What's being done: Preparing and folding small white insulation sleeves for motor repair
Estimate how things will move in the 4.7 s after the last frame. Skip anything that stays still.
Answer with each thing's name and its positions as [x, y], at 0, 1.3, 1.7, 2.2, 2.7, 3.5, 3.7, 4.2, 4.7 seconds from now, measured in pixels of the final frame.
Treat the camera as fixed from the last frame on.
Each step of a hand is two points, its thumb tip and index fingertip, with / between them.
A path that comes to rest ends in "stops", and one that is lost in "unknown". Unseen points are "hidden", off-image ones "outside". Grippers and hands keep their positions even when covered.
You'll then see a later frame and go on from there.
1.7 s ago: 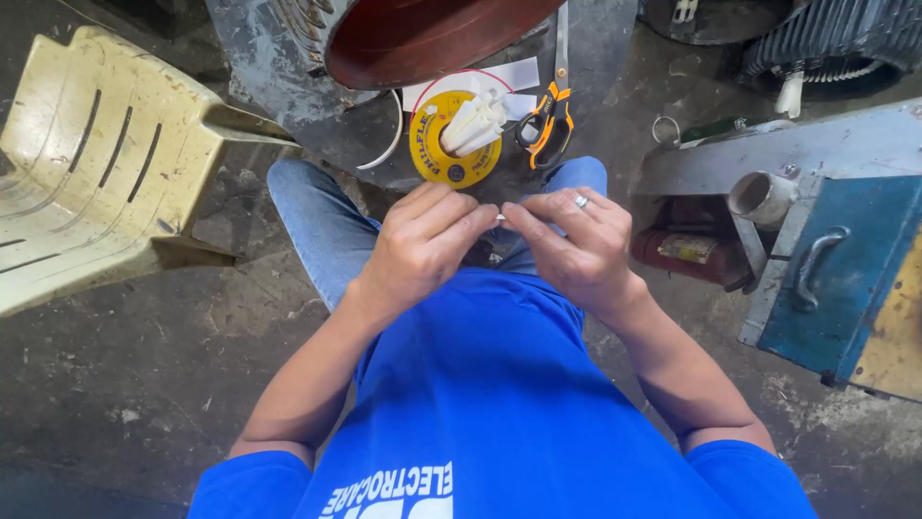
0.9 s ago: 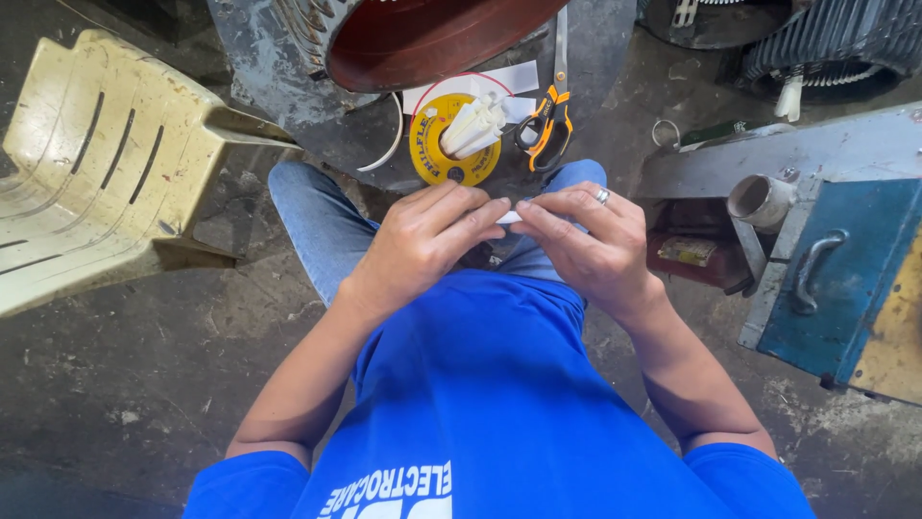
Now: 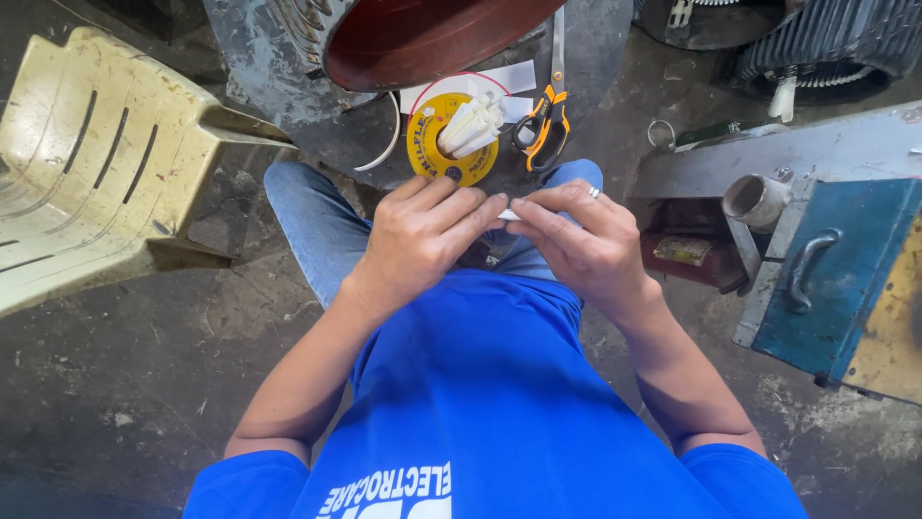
white insulation paper strip: [507, 215] [502, 186] [505, 181] [476, 190] [497, 192] [461, 133] [456, 134] hidden hidden
left hand: [503, 214]/[502, 200] [493, 190]/[495, 176] [495, 183]/[490, 171] [502, 195]/[499, 187] [501, 191]/[498, 185] [377, 175]/[367, 161] [395, 172]/[382, 149] [395, 151]/[390, 154] [411, 173]/[413, 170]
right hand: [514, 217]/[513, 208] [511, 193]/[506, 177] [519, 197]/[519, 167] [517, 190]/[511, 184] [513, 198]/[516, 179] [495, 111]/[503, 116] [471, 123]/[464, 85] [465, 168]/[492, 97] [516, 190]/[512, 166]

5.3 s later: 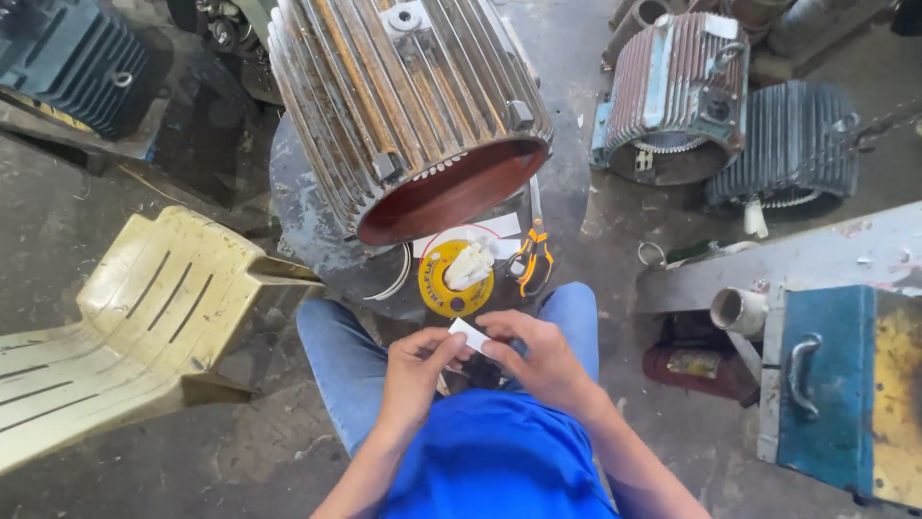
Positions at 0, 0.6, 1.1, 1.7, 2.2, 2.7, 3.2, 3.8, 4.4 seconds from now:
white insulation paper strip: [470, 336] [482, 323] [469, 324] [470, 326] [470, 334] [472, 308] [471, 313] [468, 313] [466, 324]
left hand: [464, 337]/[468, 340] [478, 338]/[486, 331] [459, 326]/[456, 298] [462, 321]/[457, 303] [463, 332]/[471, 328] [464, 300]/[474, 309] [468, 307]/[473, 312] [460, 307]/[463, 311] [465, 318]/[464, 324]
right hand: [485, 346]/[478, 321] [485, 332]/[485, 313] [476, 318]/[466, 317] [471, 332]/[469, 313] [469, 335]/[466, 326] [478, 310]/[478, 314] [472, 312]/[475, 321] [477, 319]/[471, 311] [470, 324]/[466, 324]

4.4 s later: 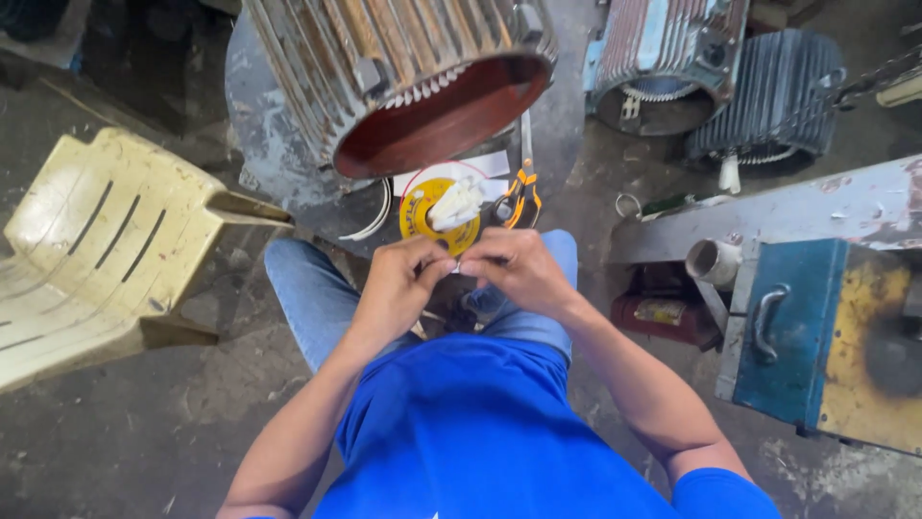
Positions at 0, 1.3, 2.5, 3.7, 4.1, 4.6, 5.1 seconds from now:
white insulation paper strip: [455, 268] [464, 270] [466, 264] [462, 275] [468, 274] [483, 261] [489, 263]
left hand: [454, 261]/[453, 268] [453, 271]/[466, 273] [453, 265]/[463, 276] [454, 277]/[459, 292] [456, 278]/[461, 293] [475, 260]/[485, 276] [481, 263]/[489, 280]
right hand: [460, 268]/[456, 268] [471, 277]/[462, 270] [476, 266]/[470, 267] [467, 271]/[467, 275] [468, 263]/[477, 273] [488, 251]/[491, 257] [493, 250]/[495, 248]

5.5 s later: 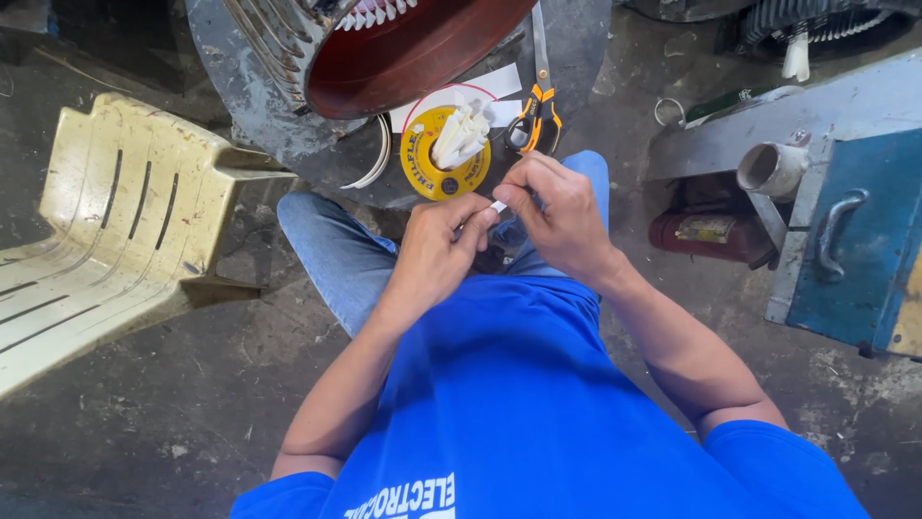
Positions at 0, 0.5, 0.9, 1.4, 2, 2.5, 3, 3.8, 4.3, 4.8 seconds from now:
white insulation paper strip: [498, 206] [490, 202] [496, 187] [487, 190] [482, 209] [480, 207] [473, 203] [478, 206] [488, 210] [488, 209]
left hand: [490, 210]/[500, 227] [490, 203]/[504, 217] [489, 196]/[507, 199] [483, 194]/[496, 201] [473, 215]/[481, 195] [472, 210]/[481, 200] [475, 213]/[477, 188] [474, 216]/[475, 191] [481, 216]/[485, 209] [483, 214]/[481, 197]
right hand: [498, 184]/[507, 199] [489, 187]/[502, 199] [510, 163]/[493, 167] [486, 202]/[482, 185] [494, 214]/[491, 199] [489, 208]/[486, 203] [489, 204]/[486, 194] [493, 208]/[490, 200] [496, 202]/[494, 210] [502, 212]/[500, 204]

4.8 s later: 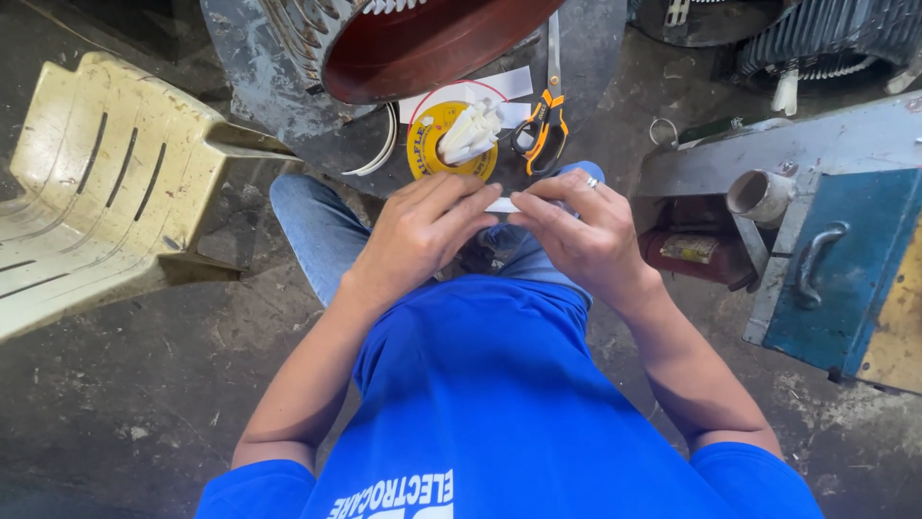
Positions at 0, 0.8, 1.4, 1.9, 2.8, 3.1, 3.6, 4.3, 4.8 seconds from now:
white insulation paper strip: [503, 206] [507, 203] [498, 198] [487, 199] [472, 177] [461, 148] hidden hidden hidden
white insulation paper strip: hidden hidden hidden hidden hidden hidden hidden [386, 144] [489, 196]
left hand: [498, 211]/[496, 194] [504, 210]/[498, 192] [470, 206]/[477, 195] [484, 202]/[479, 204] [441, 188]/[420, 150] [377, 173]/[367, 163] [391, 163]/[375, 155] [372, 169]/[373, 173] [480, 230]/[481, 226]
right hand: [515, 211]/[514, 203] [515, 208]/[514, 196] [506, 204]/[507, 188] [501, 196]/[494, 195] [522, 177]/[522, 164] [499, 137]/[497, 136] [474, 174]/[482, 139] [489, 200]/[518, 148] [494, 215]/[485, 207]

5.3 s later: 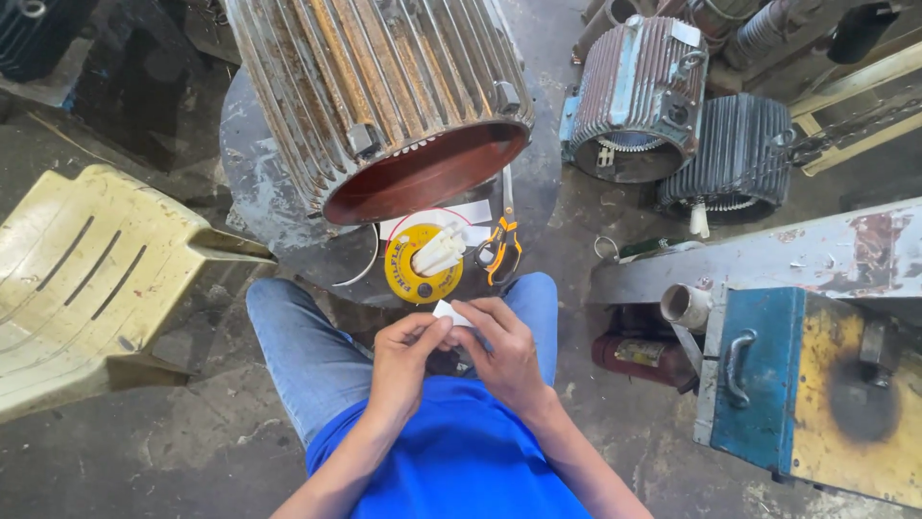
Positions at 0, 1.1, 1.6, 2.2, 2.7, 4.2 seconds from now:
left hand: [452, 320]/[454, 324] [453, 308]/[460, 295] [445, 303]/[455, 302] [444, 307]/[445, 312] [436, 301]/[430, 313] [430, 316]/[431, 329]
right hand: [450, 328]/[451, 303] [461, 304]/[458, 293] [454, 318]/[450, 309] [450, 320]/[449, 313] [451, 310]/[443, 310] [453, 325]/[449, 321]

